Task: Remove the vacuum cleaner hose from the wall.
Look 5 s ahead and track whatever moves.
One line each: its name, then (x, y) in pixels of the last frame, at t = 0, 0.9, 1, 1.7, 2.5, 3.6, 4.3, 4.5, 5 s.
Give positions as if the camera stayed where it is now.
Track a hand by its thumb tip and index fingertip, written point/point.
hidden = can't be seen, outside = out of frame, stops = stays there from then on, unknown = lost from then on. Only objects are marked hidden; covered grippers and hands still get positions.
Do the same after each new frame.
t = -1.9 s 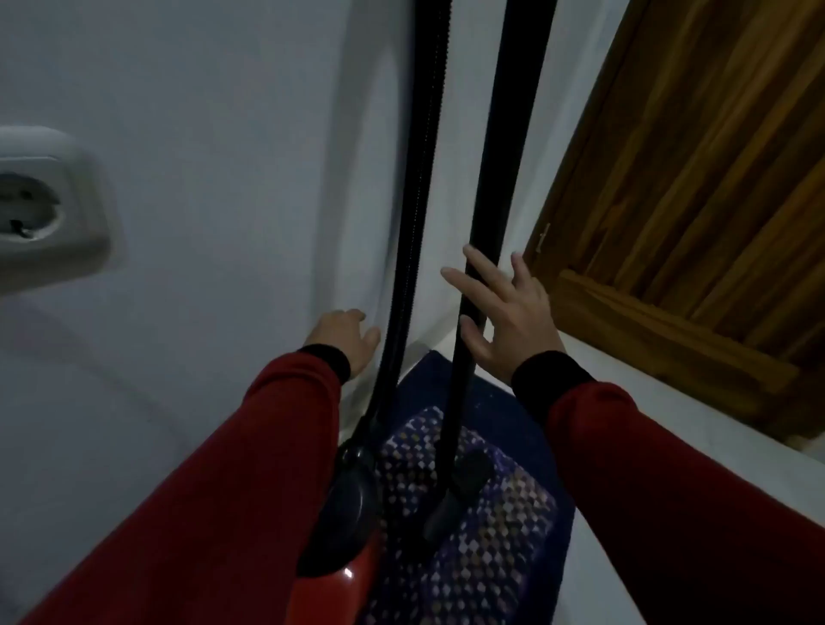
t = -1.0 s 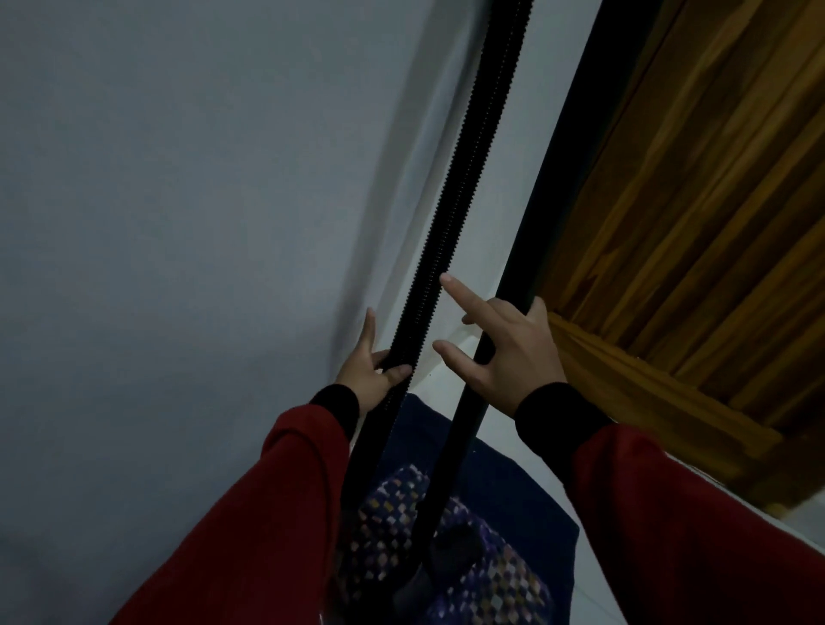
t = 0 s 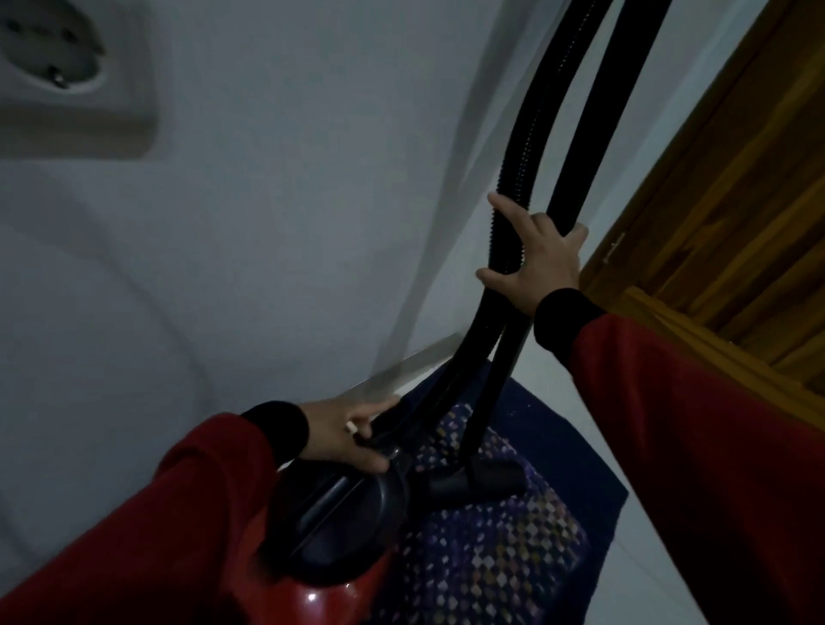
black vacuum hose with wand and floor nozzle: (562, 213) (704, 189) (769, 166) hidden hidden hidden hidden hidden hidden
red and black vacuum cleaner main unit: (320, 548) outside outside hidden hidden hidden hidden hidden hidden
left hand: (389, 463)/(400, 391) (553, 519)/(538, 435) (642, 560)/(601, 460) unknown
right hand: (477, 268)/(494, 194) (633, 276)/(604, 200) (693, 271)/(654, 188) unknown

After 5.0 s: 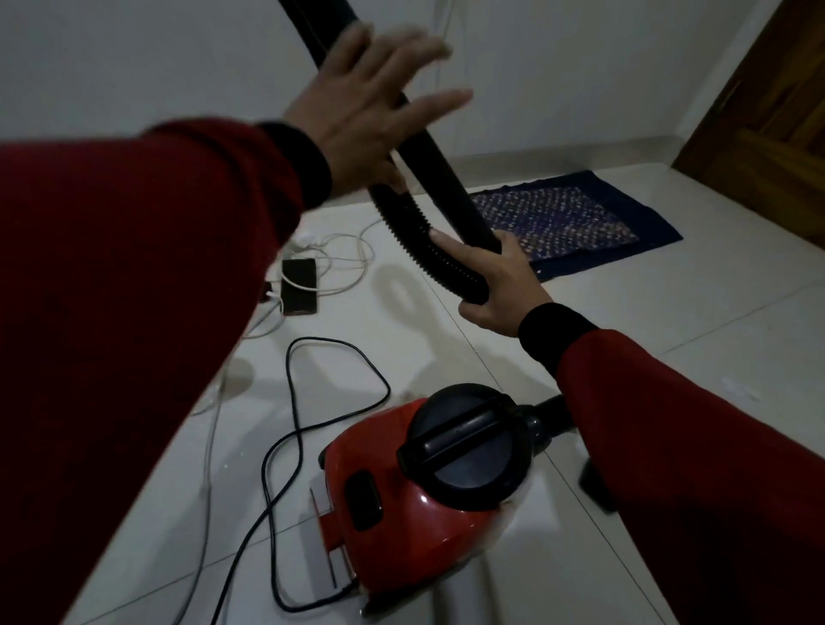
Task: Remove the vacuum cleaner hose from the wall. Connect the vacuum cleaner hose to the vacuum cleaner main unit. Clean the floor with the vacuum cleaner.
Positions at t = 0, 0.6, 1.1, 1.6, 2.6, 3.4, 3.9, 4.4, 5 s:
black vacuum hose with wand and floor nozzle: (445, 187) (496, 186) (571, 238) (529, 244) (466, 123) (696, 114) (781, 110) (787, 117) (806, 132)
left hand: (389, 187)/(449, 89) (426, 173)/(440, 119) (649, 160)/(560, 150) (625, 86)/(597, 162) outside (789, 12)/(732, 74) outside/(824, 61) outside/(799, 88) outside/(817, 107)
right hand: (463, 303)/(432, 226) (537, 232)/(541, 240) (570, 231)/(618, 304) (538, 235)/(558, 286) (482, 166)/(491, 212) (690, 132)/(695, 167) (764, 124)/(770, 156) (765, 125)/(785, 152) (794, 137)/(815, 156)

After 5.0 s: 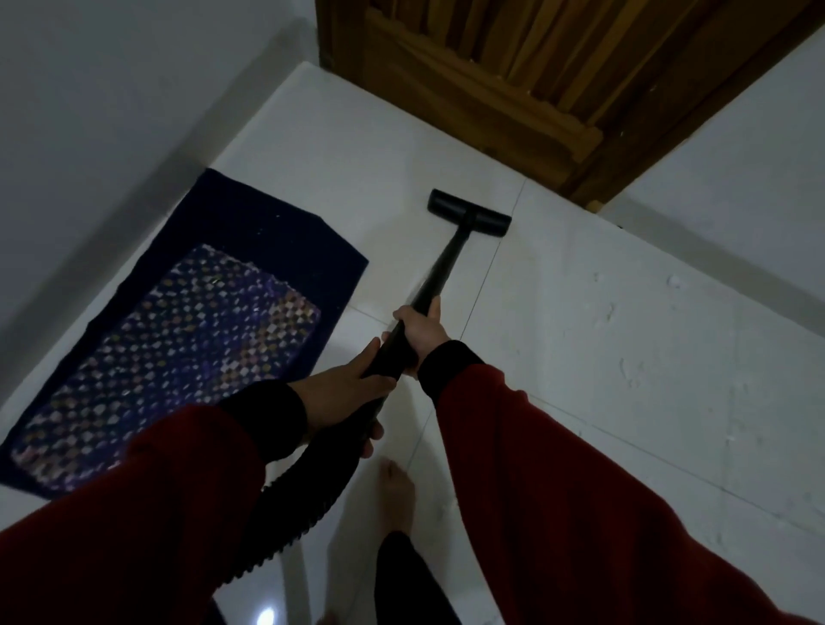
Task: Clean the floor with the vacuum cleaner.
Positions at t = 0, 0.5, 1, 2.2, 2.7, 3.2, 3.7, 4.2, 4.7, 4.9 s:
black vacuum hose with wand and floor nozzle: (396, 350) (468, 274) (496, 312) outside outside outside outside outside outside outside
left hand: (397, 374)/(389, 330) (481, 274)/(463, 248) (509, 321)/(492, 288) outside outside outside outside outside unknown
right hand: (392, 314)/(430, 294) (461, 244)/(487, 233) (492, 284)/(523, 275) (487, 593)/(520, 531) outside outside outside outside outside outside

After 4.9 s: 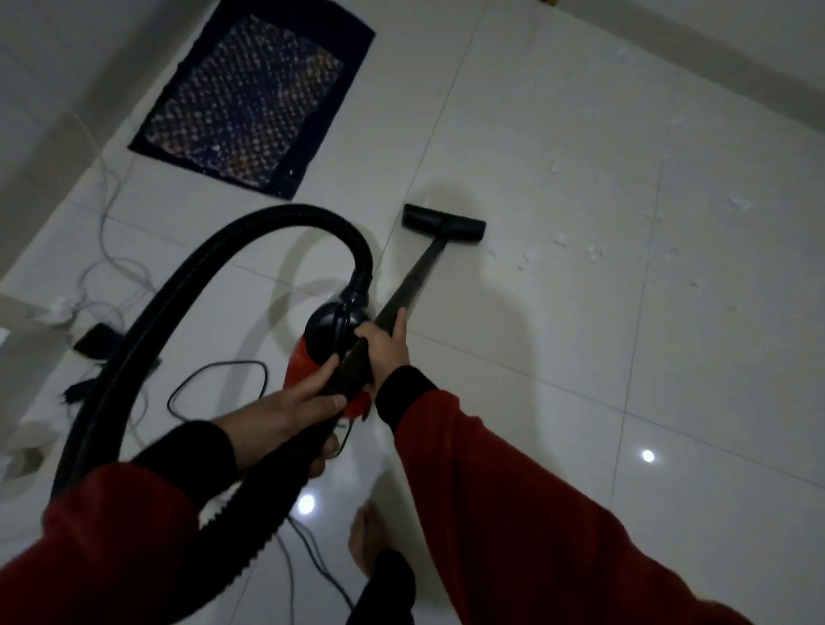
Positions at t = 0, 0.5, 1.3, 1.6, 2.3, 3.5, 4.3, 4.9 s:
black vacuum hose with wand and floor nozzle: (357, 361) (323, 421) (442, 326) (477, 263) (522, 155) (557, 7) outside outside
left hand: (346, 397)/(351, 345) (291, 464)/(317, 393) (456, 343)/(442, 305) (489, 262)/(472, 241) (541, 137)/(522, 130) outside outside outside
right hand: (354, 328)/(398, 309) (329, 382)/(387, 360) (438, 298)/(472, 285) (472, 240)/(498, 232) (515, 139)/(534, 139) outside/(570, 6) outside outside

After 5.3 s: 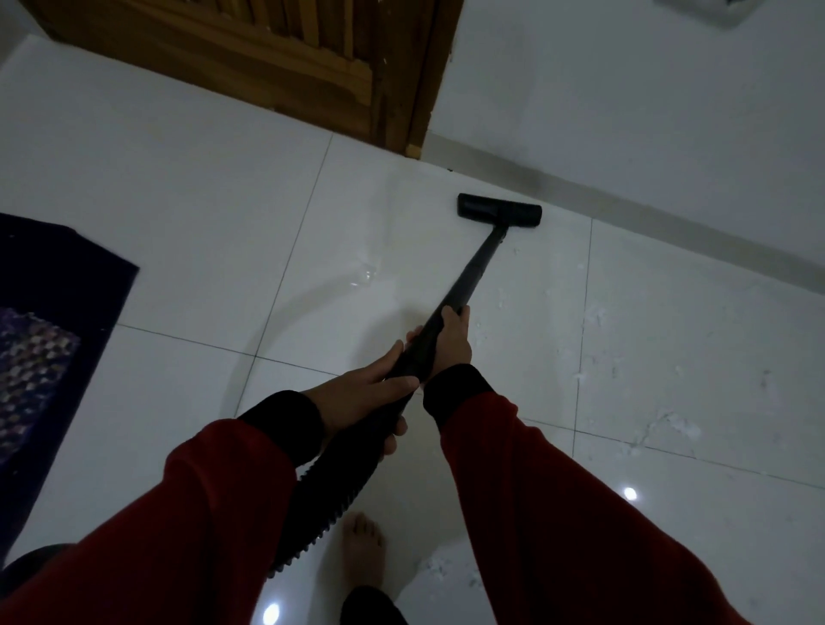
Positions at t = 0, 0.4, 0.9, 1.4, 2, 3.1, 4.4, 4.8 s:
black vacuum hose with wand and floor nozzle: (421, 350) (408, 397) (380, 468) (321, 585) outside outside outside outside
left hand: (416, 376)/(403, 333) (398, 444)/(391, 385) (367, 542)/(373, 470) outside/(297, 600) outside outside outside outside
right hand: (440, 312)/(456, 304) (429, 354)/(448, 341) (407, 416)/(421, 398) (352, 512)/(381, 482) (354, 579)/(378, 534) outside outside outside

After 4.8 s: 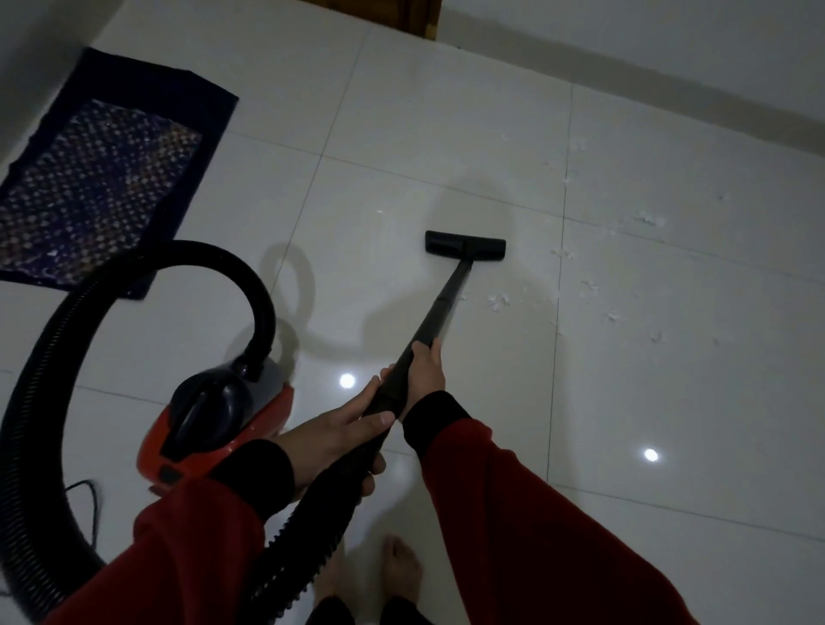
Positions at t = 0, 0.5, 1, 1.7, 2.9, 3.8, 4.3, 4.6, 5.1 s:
black vacuum hose with wand and floor nozzle: (396, 383) (360, 462) (313, 531) outside (411, 546) (474, 349) (456, 243) (468, 206) (490, 142)
left hand: (394, 418)/(388, 366) (342, 531)/(351, 455) (278, 616)/(296, 528) outside outside/(402, 536) (480, 371)/(465, 332) (457, 244)/(446, 223) (468, 206)/(457, 190) (496, 132)/(480, 123)
right hand: (411, 346)/(427, 335) (384, 413)/(408, 399) (346, 474)/(376, 455) (280, 579)/(323, 549) (439, 489)/(461, 470) (475, 312)/(499, 304) (443, 223)/(480, 217) (460, 188)/(491, 180) (481, 128)/(505, 125)

